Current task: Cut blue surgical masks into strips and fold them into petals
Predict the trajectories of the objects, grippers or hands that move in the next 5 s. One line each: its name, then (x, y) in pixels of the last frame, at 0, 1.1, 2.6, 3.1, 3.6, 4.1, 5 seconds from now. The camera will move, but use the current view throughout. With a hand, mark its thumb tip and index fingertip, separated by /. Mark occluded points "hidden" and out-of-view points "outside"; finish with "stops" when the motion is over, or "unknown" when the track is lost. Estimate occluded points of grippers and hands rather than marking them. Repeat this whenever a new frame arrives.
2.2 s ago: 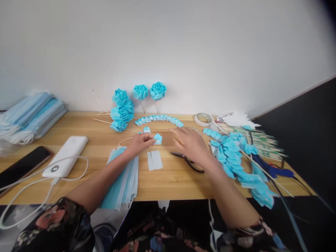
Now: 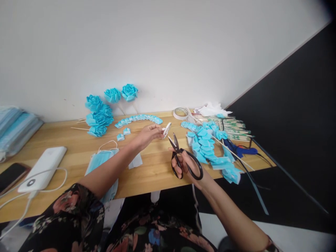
folded blue mask petal: (146, 141) (146, 141) (146, 141) (146, 141) (146, 141) (146, 141) (134, 134)
black scissors: (181, 156) (175, 153) (167, 155) (170, 146) stops
thin roll of white tape: (167, 130) (167, 130) (160, 125) stops
small white tape piece: hidden hidden (153, 142) (149, 145) (149, 133) (152, 126) (138, 114)
left hand: (165, 130)/(162, 132) (162, 138)/(160, 137) (153, 142)/(148, 146) (147, 146)/(147, 149) (135, 130)/(138, 132) (143, 140)/(143, 141) (134, 135)/(133, 140)
right hand: (182, 151)/(169, 149) (170, 150)/(163, 147) (162, 158)/(163, 145) (154, 145)/(152, 145) (153, 134)/(153, 137) (154, 135)/(153, 128) (139, 126)/(139, 118)

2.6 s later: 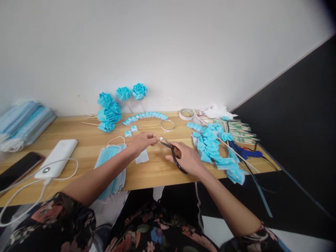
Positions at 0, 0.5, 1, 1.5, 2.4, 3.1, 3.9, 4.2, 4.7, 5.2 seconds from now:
folded blue mask petal: (153, 139) (153, 139) (153, 139) (153, 139) (143, 130) (141, 133) (142, 134) (140, 134) (140, 133) (143, 134)
black scissors: (174, 152) (182, 145) stops
small white tape piece: (161, 139) (157, 142) (158, 130) (159, 124) (148, 112) hidden hidden hidden hidden hidden
left hand: (161, 139)/(156, 143) (156, 143)/(155, 145) (144, 126)/(146, 130) (150, 137)/(150, 139) (143, 131)/(141, 137) (140, 134)/(139, 140) (142, 135)/(138, 141) (142, 135)/(137, 140) (141, 133)/(138, 139) (143, 135)/(140, 139)
right hand: (169, 155)/(170, 143) (163, 141)/(160, 142) (162, 131)/(161, 134) (162, 133)/(160, 126) (148, 123)/(149, 116) (145, 133)/(146, 134) (147, 133)/(146, 134) (145, 133)/(144, 135) (144, 133)/(145, 122) (146, 133)/(145, 124)

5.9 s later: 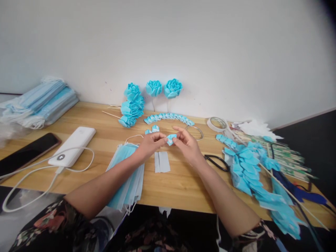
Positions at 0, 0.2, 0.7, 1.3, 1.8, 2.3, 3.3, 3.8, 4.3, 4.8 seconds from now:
left hand: (169, 139)/(166, 143) (169, 140)/(167, 145) (167, 138)/(163, 142) (148, 119)/(149, 120) (163, 131)/(161, 134) (168, 141)/(161, 145) (169, 141)/(163, 147) (169, 141)/(163, 146) (170, 146)/(165, 150) (167, 138)/(163, 143)
right hand: (174, 138)/(173, 128) (173, 137)/(172, 127) (176, 134)/(174, 127) (175, 137)/(174, 127) (173, 138)/(173, 128) (171, 138)/(170, 130) (180, 132)/(175, 127) (177, 134)/(175, 128) (175, 135)/(172, 130) (169, 141)/(169, 131)

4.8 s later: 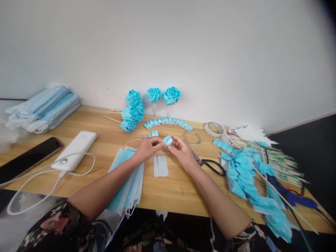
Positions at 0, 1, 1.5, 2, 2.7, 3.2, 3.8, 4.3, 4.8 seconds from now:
whitish cut mask piece: (161, 166) (161, 166) (161, 166) (161, 166) (161, 141) (164, 141) (163, 144) (164, 147) (163, 140)
left hand: (166, 144)/(162, 148) (145, 124)/(147, 127) (146, 126)/(148, 129) (164, 143)/(167, 141) (162, 141)/(161, 132) (161, 139)/(160, 135) (159, 134)/(158, 136) (164, 141)/(164, 139) (159, 138)/(159, 139)
right hand: (168, 146)/(168, 137) (174, 137)/(172, 133) (171, 145)/(167, 144) (167, 155)/(165, 157) (165, 138)/(166, 145) (171, 139)/(170, 142) (168, 141)/(167, 145) (168, 142)/(165, 146) (180, 135)/(174, 131)

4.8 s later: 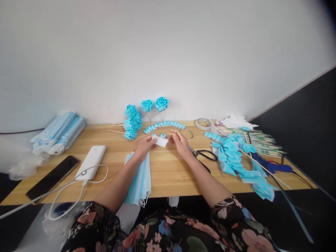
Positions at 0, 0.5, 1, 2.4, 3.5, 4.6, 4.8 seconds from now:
left hand: (158, 139)/(158, 140) (158, 138)/(157, 136) (158, 138)/(159, 140) (161, 141)/(159, 138) (159, 140)/(157, 136) (160, 142)/(159, 134) (158, 141)/(157, 133)
right hand: (174, 134)/(169, 131) (169, 141)/(163, 138) (167, 139)/(166, 141) (167, 140)/(167, 135) (168, 139)/(167, 132) (166, 142)/(164, 134) (167, 142)/(164, 135)

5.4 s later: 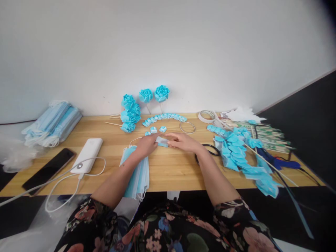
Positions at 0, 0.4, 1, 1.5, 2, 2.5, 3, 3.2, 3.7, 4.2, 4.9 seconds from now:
black scissors: (208, 150) (201, 153) (204, 157) (226, 158) (221, 159) (223, 159) (225, 156) (220, 155) (218, 152) (216, 155) (215, 169)
thin roll of white tape: (187, 127) (187, 127) (187, 127) (188, 128) (195, 129) (195, 132) (197, 145) (190, 141) (190, 137) stops
whitish cut mask piece: (162, 141) (163, 142) (167, 143) (170, 145) (170, 145) (170, 145) hidden hidden hidden hidden hidden
left hand: (155, 143)/(162, 134) (156, 140)/(161, 131) (181, 134)/(182, 133) (182, 134)/(183, 134) (190, 126)/(185, 128) (192, 129)/(187, 131) (193, 131)/(189, 133) (190, 132)/(186, 135) (186, 135)/(182, 136) (190, 141)/(185, 135) (189, 133)/(185, 126)
right hand: (168, 142)/(161, 136) (199, 152)/(193, 144) (204, 159)/(202, 150) (217, 160)/(211, 151) (213, 159)/(204, 156) (215, 159)/(204, 155) (215, 155)/(202, 151) (210, 154)/(198, 151) (208, 154)/(198, 150) (206, 155)/(197, 153) (205, 171)/(190, 160)

